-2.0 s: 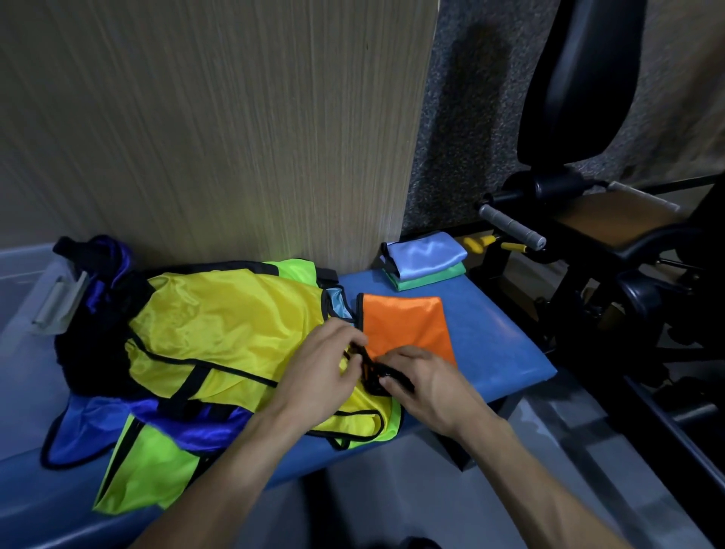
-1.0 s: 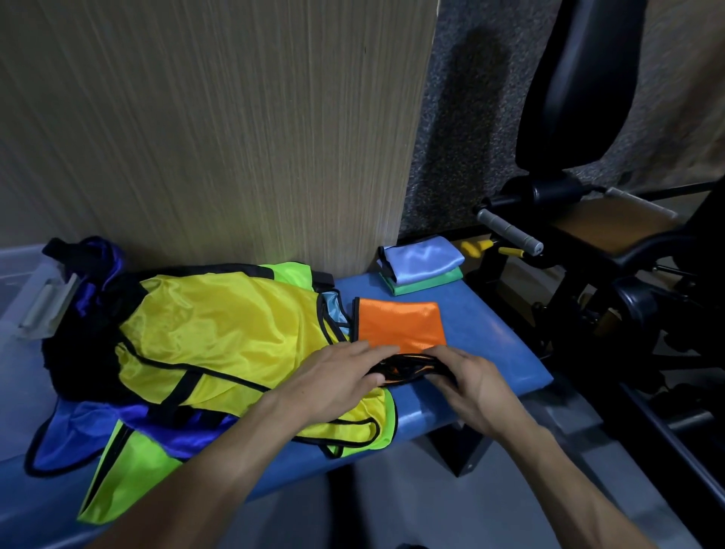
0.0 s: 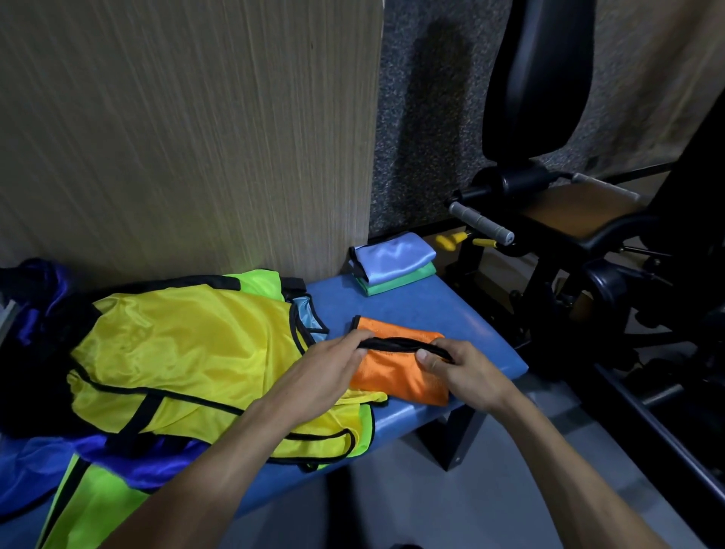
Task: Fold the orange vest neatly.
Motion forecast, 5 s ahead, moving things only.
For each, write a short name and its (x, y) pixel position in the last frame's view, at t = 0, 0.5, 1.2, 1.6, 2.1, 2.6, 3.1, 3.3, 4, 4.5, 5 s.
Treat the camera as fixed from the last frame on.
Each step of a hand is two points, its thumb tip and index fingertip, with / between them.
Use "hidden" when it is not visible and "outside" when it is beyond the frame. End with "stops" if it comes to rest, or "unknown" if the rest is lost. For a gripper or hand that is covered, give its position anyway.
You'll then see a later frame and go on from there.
orange vest with black trim: (399, 360) (395, 363) (391, 360) (396, 358) (392, 353) (393, 356) (397, 347) (415, 340) (423, 292) stops
left hand: (365, 347)/(375, 330) (356, 343)/(363, 345) (360, 324)/(350, 354) (370, 323)/(362, 339) (359, 314)/(354, 337) (352, 332)/(369, 322) (373, 323)/(364, 341) (396, 326)/(382, 336) (430, 317)/(424, 293) (392, 291)/(394, 285) (384, 290)/(386, 294)
right hand: (418, 351)/(429, 368) (414, 351)/(424, 369) (415, 341)/(417, 348) (420, 327)/(428, 342) (429, 321)/(440, 337) (424, 321)/(439, 333) (423, 311)/(437, 321) (435, 303)/(446, 310) (434, 303)/(436, 284) (425, 303)/(428, 286) (399, 301)/(425, 281)

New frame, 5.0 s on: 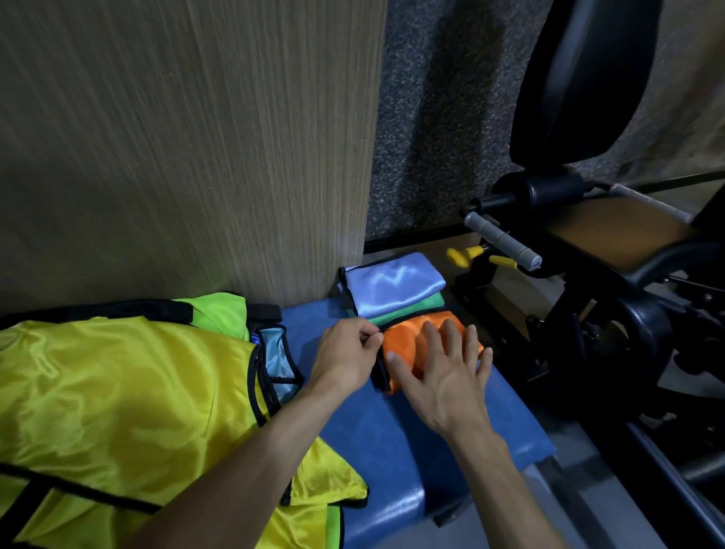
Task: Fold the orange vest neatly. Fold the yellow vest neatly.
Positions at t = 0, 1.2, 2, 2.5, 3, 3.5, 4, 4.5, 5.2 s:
yellow vest with black trim: (127, 419) (127, 419) (127, 419) (127, 419) (127, 419) (127, 419) (144, 432) (171, 413) (144, 444)
left hand: (376, 329)/(379, 333) (357, 341)/(359, 345) (376, 332)/(374, 330) (397, 345)/(397, 332) (369, 343)/(372, 329) (84, 368)/(113, 353) (6, 467)/(36, 443) (25, 435)/(42, 416) (150, 486)/(149, 475)
right hand: (393, 351)/(429, 320) (381, 375)/(413, 322) (378, 375)/(412, 322) (376, 371)/(413, 322) (381, 369)/(415, 317) (307, 362)/(344, 308) (241, 510)/(232, 418) (317, 375)/(289, 358) (210, 361)/(234, 430)

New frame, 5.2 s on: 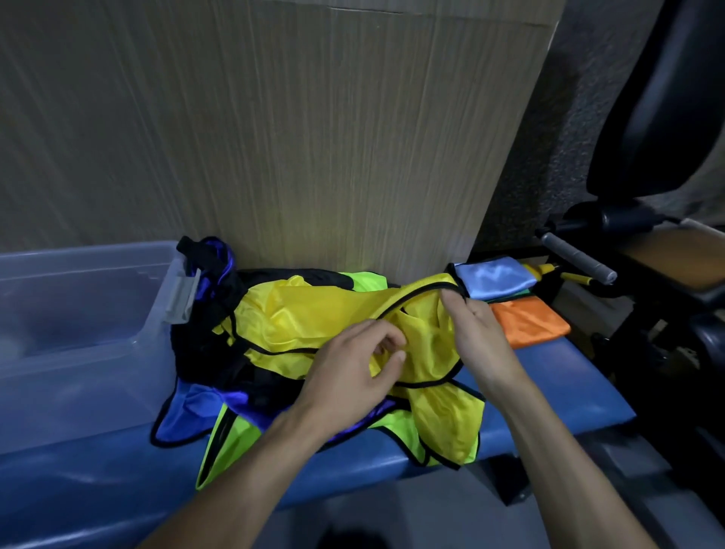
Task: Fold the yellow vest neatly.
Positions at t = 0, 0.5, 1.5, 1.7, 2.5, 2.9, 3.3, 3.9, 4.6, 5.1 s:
yellow vest with black trim: (391, 334) (359, 348) (337, 310) (342, 265) (369, 355) (361, 388) (368, 395) (377, 390) (356, 383) (352, 389)
left hand: (403, 353)/(403, 347) (298, 279)/(312, 269) (188, 211)/(268, 206) outside/(223, 43) (254, 163)/(252, 155) (292, 483)/(311, 454) (252, 495)/(287, 478) (302, 426)/(273, 441) (304, 354)/(293, 376) (303, 336)/(291, 350)
right hand: (439, 288)/(466, 320) (411, 364)/(418, 328) (483, 258)/(441, 264) (530, 122)/(494, 135) (431, 205)/(428, 191) (357, 434)/(356, 414) (343, 530)/(336, 465) (340, 441)/(332, 447) (363, 361)/(354, 366) (335, 371)/(338, 350)

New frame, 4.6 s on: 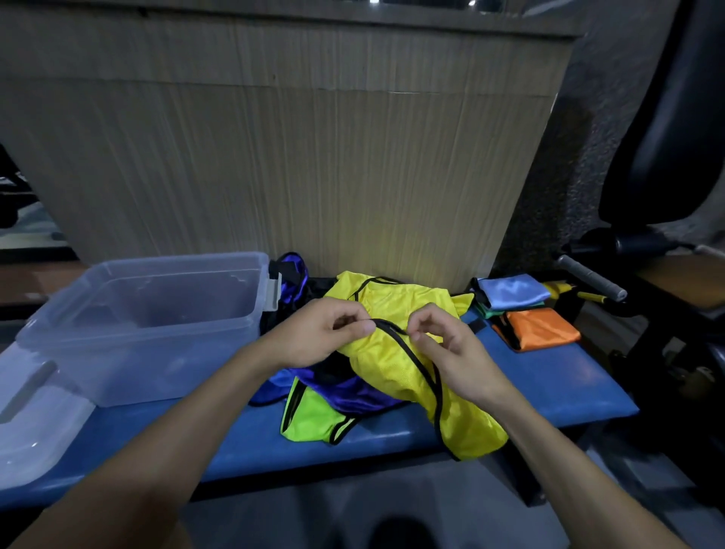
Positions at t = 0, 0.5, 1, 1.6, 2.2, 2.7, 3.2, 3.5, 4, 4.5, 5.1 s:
yellow vest with black trim: (408, 351) (406, 352) (416, 348) (401, 296) (358, 307) (314, 318) (290, 327) (283, 334) (361, 344) (356, 358) (342, 356)
left hand: (375, 325)/(367, 341) (381, 307)/(368, 321) (377, 312)/(379, 288) (378, 200)/(365, 208) outside (160, 87)/(151, 83) (149, 122)/(156, 119) (154, 124)/(151, 118) (174, 206)/(193, 211) (195, 212)/(204, 220) (215, 212)/(219, 236)
right hand: (414, 333)/(409, 334) (397, 336)/(398, 323) (405, 311)/(415, 324) (432, 297)/(466, 308) (507, 207)/(530, 222) (499, 152)/(494, 186) (462, 213)/(461, 225) (453, 227)/(458, 231) (505, 165)/(501, 168) (513, 211)/(495, 203) (494, 235)/(472, 240)

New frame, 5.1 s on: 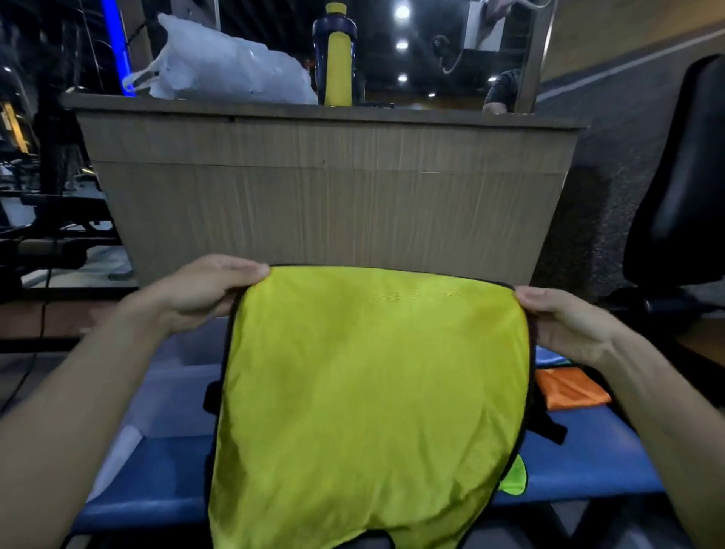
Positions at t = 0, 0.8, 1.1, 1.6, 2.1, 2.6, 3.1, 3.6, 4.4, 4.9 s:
yellow vest with black trim: (372, 402) (378, 454) (388, 430) (407, 421) (411, 419) (385, 409) (412, 419) (429, 419) (453, 483) (520, 370)
left hand: (279, 273)/(276, 290) (370, 311)/(388, 325) (313, 310)/(323, 309) (394, 340)/(397, 313) (386, 363)/(377, 360) (342, 296)/(338, 309) (365, 252)/(342, 273) (363, 272)/(339, 280) (539, 357)/(544, 354) (421, 312)/(426, 314)
right hand: (512, 297)/(492, 300) (370, 324)/(376, 309) (410, 321)/(399, 295) (414, 305)/(389, 287) (436, 288)/(421, 272) (457, 290)/(442, 275) (472, 261)/(457, 251) (467, 265)/(450, 254) (582, 418)/(556, 406) (463, 268)/(460, 268)

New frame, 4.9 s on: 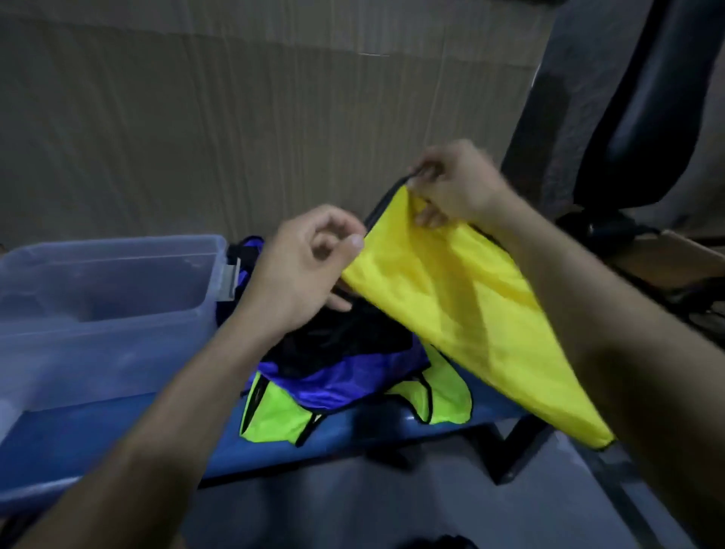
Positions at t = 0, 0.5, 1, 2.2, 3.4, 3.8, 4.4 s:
yellow vest with black trim: (476, 306) (394, 355) (378, 363) (388, 363) (389, 360) (383, 360) (381, 366)
left hand: (358, 241)/(364, 243) (225, 358)/(225, 366) (386, 362)/(389, 352) (449, 350)/(450, 339) (545, 338)/(549, 334) (506, 366)/(508, 354) (455, 357)/(450, 329)
right hand: (414, 185)/(411, 184) (269, 297)/(263, 288) (515, 317)/(512, 318) (552, 316)/(561, 339) (550, 346)/(553, 349) (532, 348)/(553, 360) (547, 328)/(548, 342)

